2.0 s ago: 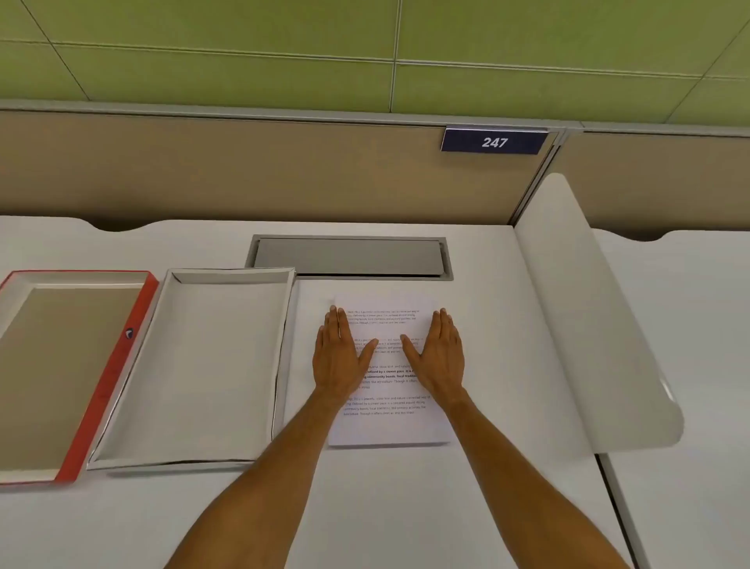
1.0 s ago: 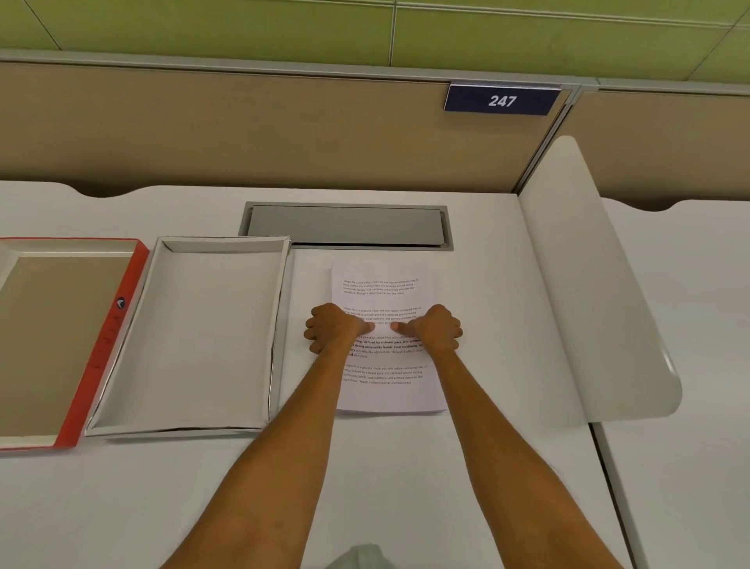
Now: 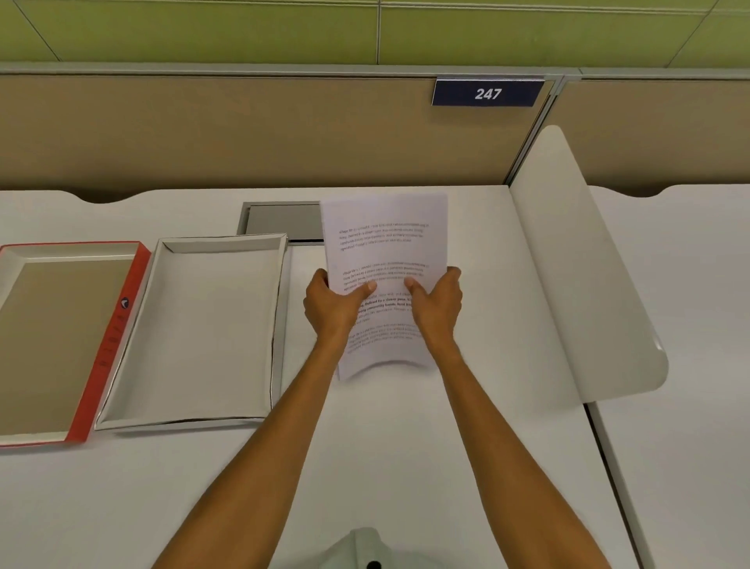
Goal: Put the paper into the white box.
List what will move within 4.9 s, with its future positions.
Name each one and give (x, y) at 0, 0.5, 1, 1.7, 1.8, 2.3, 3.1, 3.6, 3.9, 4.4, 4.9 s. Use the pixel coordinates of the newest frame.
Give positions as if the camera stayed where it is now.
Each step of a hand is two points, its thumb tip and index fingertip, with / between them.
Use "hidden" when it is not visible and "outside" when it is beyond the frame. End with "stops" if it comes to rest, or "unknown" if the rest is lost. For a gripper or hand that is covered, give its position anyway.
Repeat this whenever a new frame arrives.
stack of printed paper: (387, 287) (397, 285) (394, 284) (385, 289) (378, 295) (320, 305) (202, 314) (197, 315) (201, 315) stops
left hand: (374, 281)/(345, 277) (379, 289)/(343, 268) (374, 293)/(336, 265) (370, 282)/(337, 273) (364, 285)/(332, 276) (305, 294)/(280, 287) (192, 303)/(172, 298) (188, 309)/(170, 304) (190, 310)/(173, 305) (193, 316)/(178, 311) (189, 318)/(172, 311)
right hand: (409, 279)/(433, 275) (415, 290)/(448, 273) (400, 294)/(450, 269) (397, 289)/(438, 280) (391, 293)/(431, 283) (333, 298)/(372, 287) (217, 304)/(259, 290) (211, 308)/(249, 294) (217, 312)/(249, 299) (227, 314)/(255, 302) (229, 325)/(246, 311)

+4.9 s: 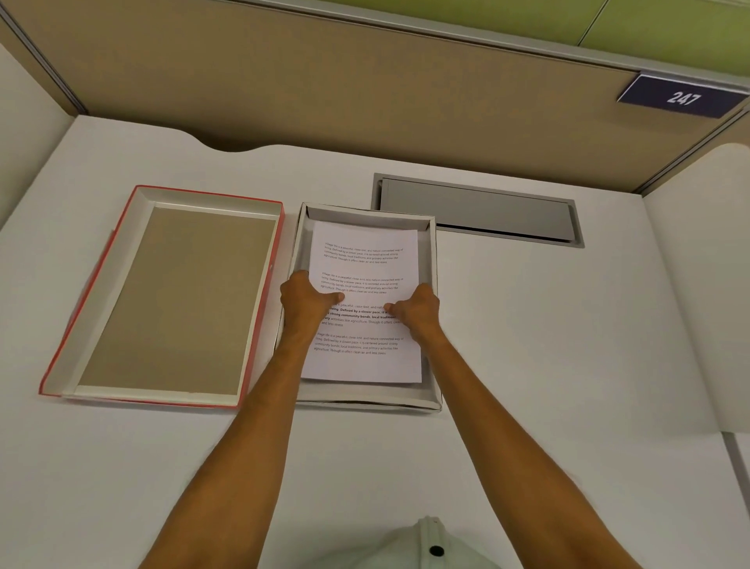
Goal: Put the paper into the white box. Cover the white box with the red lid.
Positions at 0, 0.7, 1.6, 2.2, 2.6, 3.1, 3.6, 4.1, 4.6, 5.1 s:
red box lid: (172, 293) (172, 293) (172, 293) (172, 293) (172, 293) (172, 293) (172, 293) (183, 299) (177, 273) (200, 263)
left hand: (345, 295)/(321, 283) (342, 302)/(319, 291) (364, 360)/(357, 343) (365, 373)/(360, 359) (365, 371)/(362, 360) (310, 331)/(318, 335) (114, 287)/(80, 271) (82, 319)/(64, 316) (70, 279)/(26, 258) (152, 242)/(95, 224)
right hand: (385, 307)/(404, 296) (392, 315)/(412, 297) (375, 228)/(360, 212) (375, 242)/(360, 228) (373, 240)/(359, 228) (349, 218)/(333, 202) (244, 299)/(269, 278) (249, 337)/(254, 315) (97, 242)/(131, 259) (129, 225)/(151, 218)

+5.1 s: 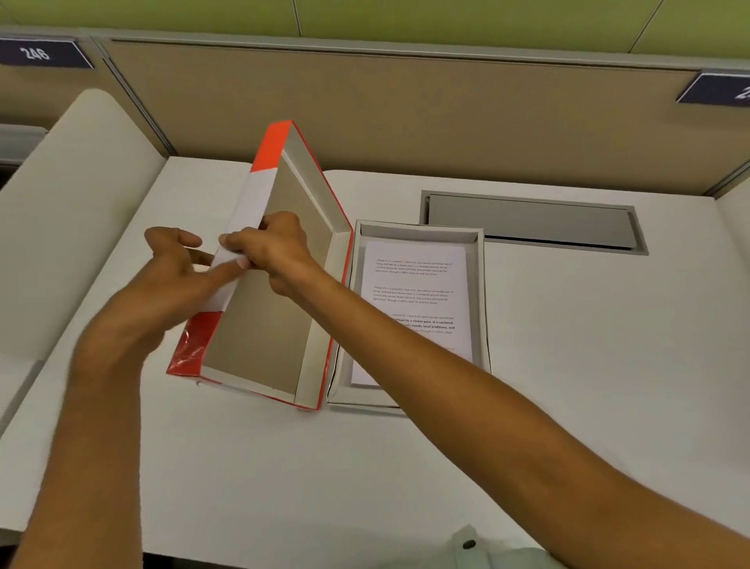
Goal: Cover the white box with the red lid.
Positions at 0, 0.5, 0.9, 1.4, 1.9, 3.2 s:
red box lid: (270, 276) (306, 250) (394, 290) (418, 311) stops
left hand: (241, 254)/(198, 240) (272, 273)/(290, 292) (322, 275)/(320, 259) (359, 294)/(340, 272) (369, 291)/(348, 263) (391, 303)/(373, 271)
right hand: (222, 241)/(238, 235) (318, 237)/(318, 226) (476, 253)/(467, 279) (490, 296)/(485, 304) (467, 293)/(493, 272) (446, 307)/(470, 277)

